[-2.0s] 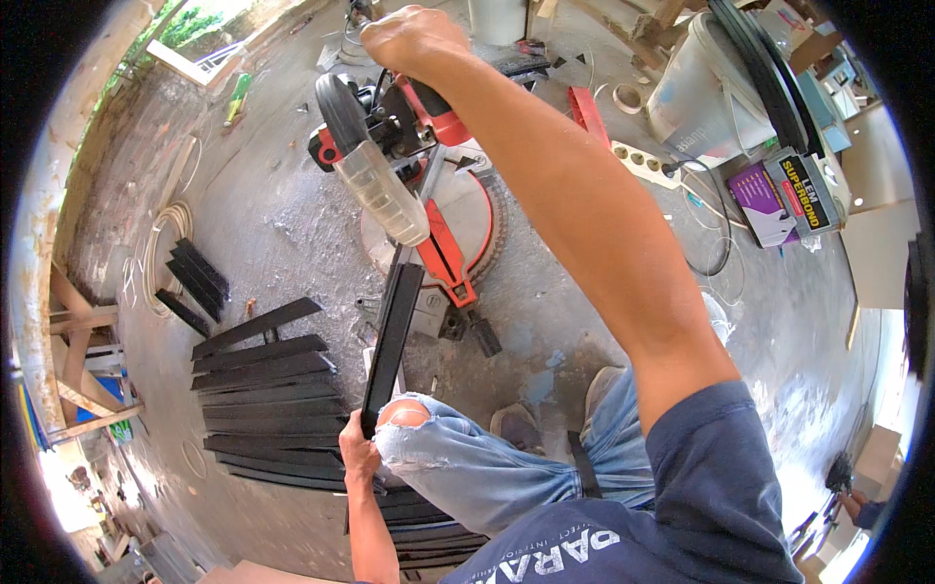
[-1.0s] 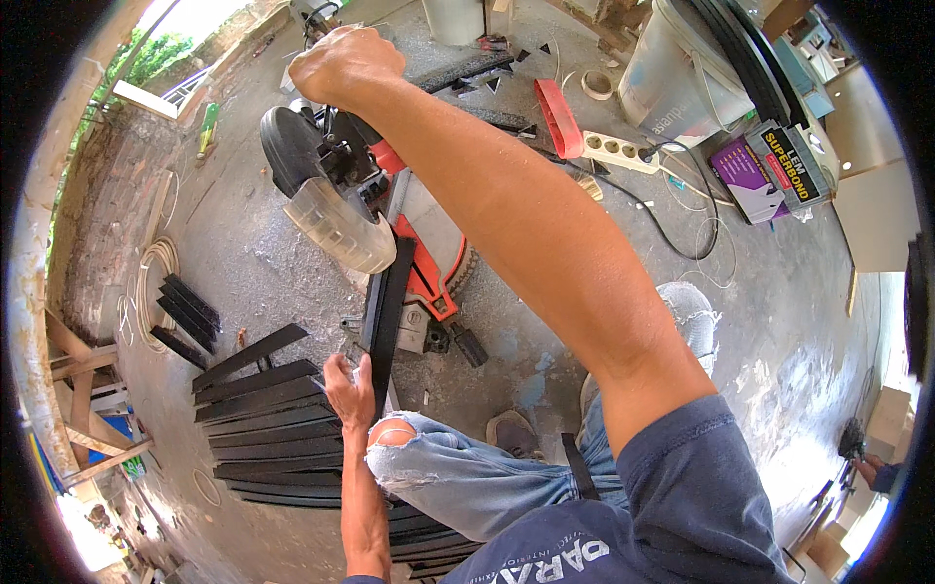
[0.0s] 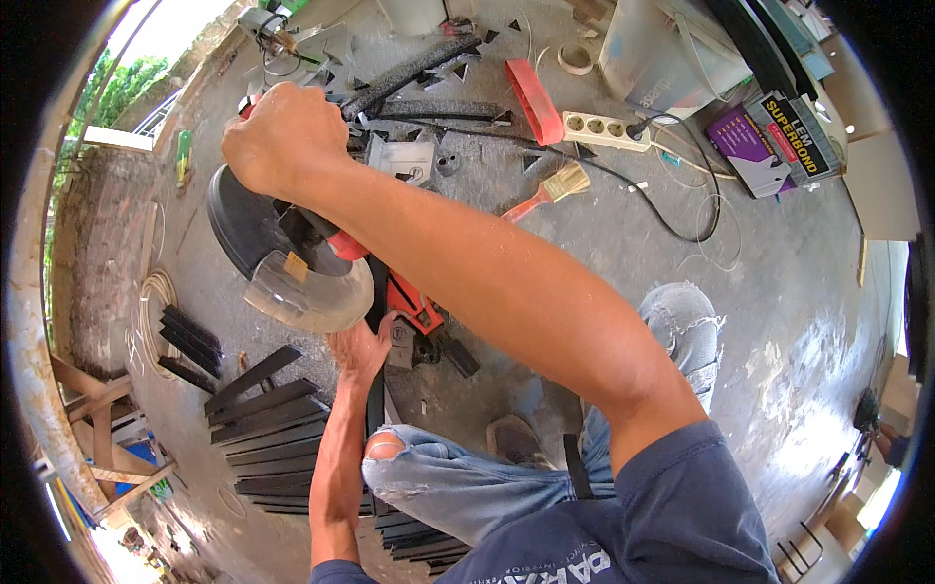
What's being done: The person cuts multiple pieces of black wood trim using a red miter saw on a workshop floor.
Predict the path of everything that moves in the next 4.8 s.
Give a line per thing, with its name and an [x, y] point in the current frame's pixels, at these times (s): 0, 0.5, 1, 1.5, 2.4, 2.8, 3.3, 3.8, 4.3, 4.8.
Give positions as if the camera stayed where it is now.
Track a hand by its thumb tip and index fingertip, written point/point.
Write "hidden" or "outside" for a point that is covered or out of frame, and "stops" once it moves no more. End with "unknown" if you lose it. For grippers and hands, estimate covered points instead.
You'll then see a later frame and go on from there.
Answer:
red miter saw: [321, 248] [303, 225] [302, 209] stops
black trim strip: [377, 372] [370, 361] [368, 319] [371, 369] [338, 406] [346, 376] [370, 339] [372, 321] [370, 331] [370, 329]
left hand: [385, 314]/[352, 288] [380, 331]/[359, 281] [384, 387]/[352, 358] [368, 431]/[369, 421] [356, 467]/[346, 442] [366, 444]/[356, 429] [378, 406]/[368, 390] [385, 377]/[369, 366] [383, 388]/[365, 378] [385, 384]/[365, 373]
right hand: [244, 134]/[268, 141] [226, 123]/[269, 127] [406, 183]/[402, 195] [366, 289]/[380, 301] [336, 340]/[332, 360] [356, 346]/[358, 368] [433, 320]/[438, 319] [386, 281]/[400, 281] [379, 277]/[392, 270] [381, 274]/[396, 257]

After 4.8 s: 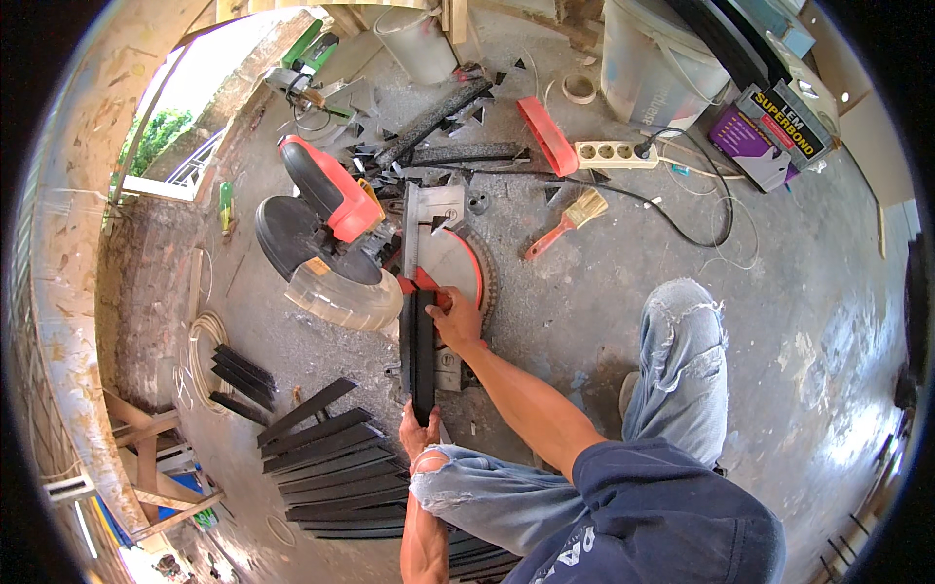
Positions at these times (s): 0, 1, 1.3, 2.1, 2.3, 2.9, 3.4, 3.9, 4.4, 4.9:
red miter saw: [356, 257] [356, 257] [356, 257] [356, 257] [356, 257] [356, 257] [356, 257] [352, 262] [423, 273] [427, 275]
black trim strip: [421, 358] [422, 357] [421, 360] [427, 372] [428, 375] [434, 378] [431, 440] [426, 439] [430, 432] [425, 430]
left hand: [436, 408]/[417, 399] [436, 405]/[422, 400] [423, 400]/[423, 407] [419, 354]/[397, 355] [424, 355]/[404, 357] [435, 335]/[408, 332] [433, 351]/[421, 364] [443, 332]/[427, 358] [441, 355]/[432, 359] [442, 358]/[430, 362]
right hand: [428, 307]/[441, 291] [429, 309]/[439, 313] [433, 310]/[442, 314] [431, 312]/[441, 319] [432, 313]/[443, 319] [438, 311]/[452, 315] [448, 204]/[449, 223] [354, 204]/[358, 162] [511, 315]/[513, 247] [496, 318]/[493, 280]

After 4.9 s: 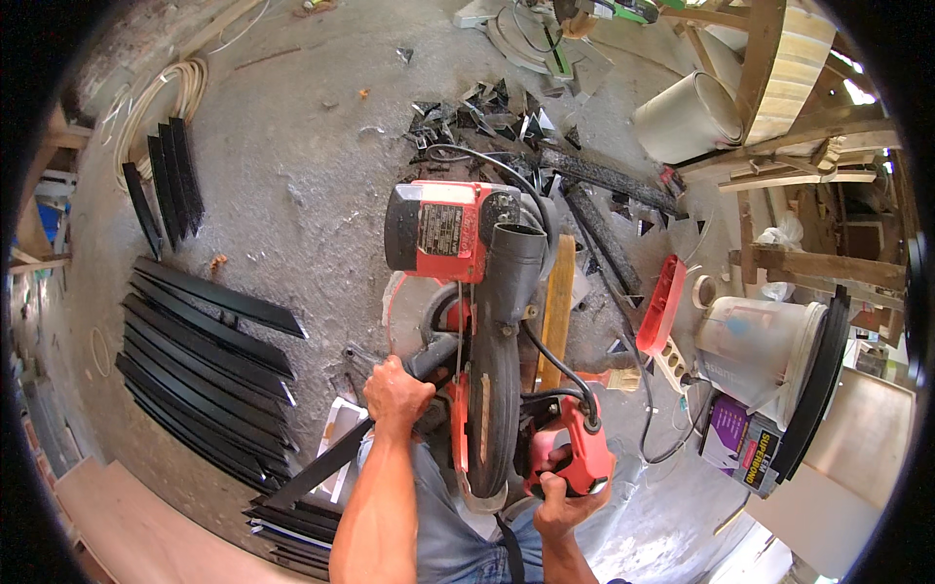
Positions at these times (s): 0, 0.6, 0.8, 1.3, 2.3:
right hand: [552, 475]/[577, 448] [549, 484]/[574, 451] [550, 487]/[576, 451] [552, 488]/[575, 454] [602, 508]/[563, 451]

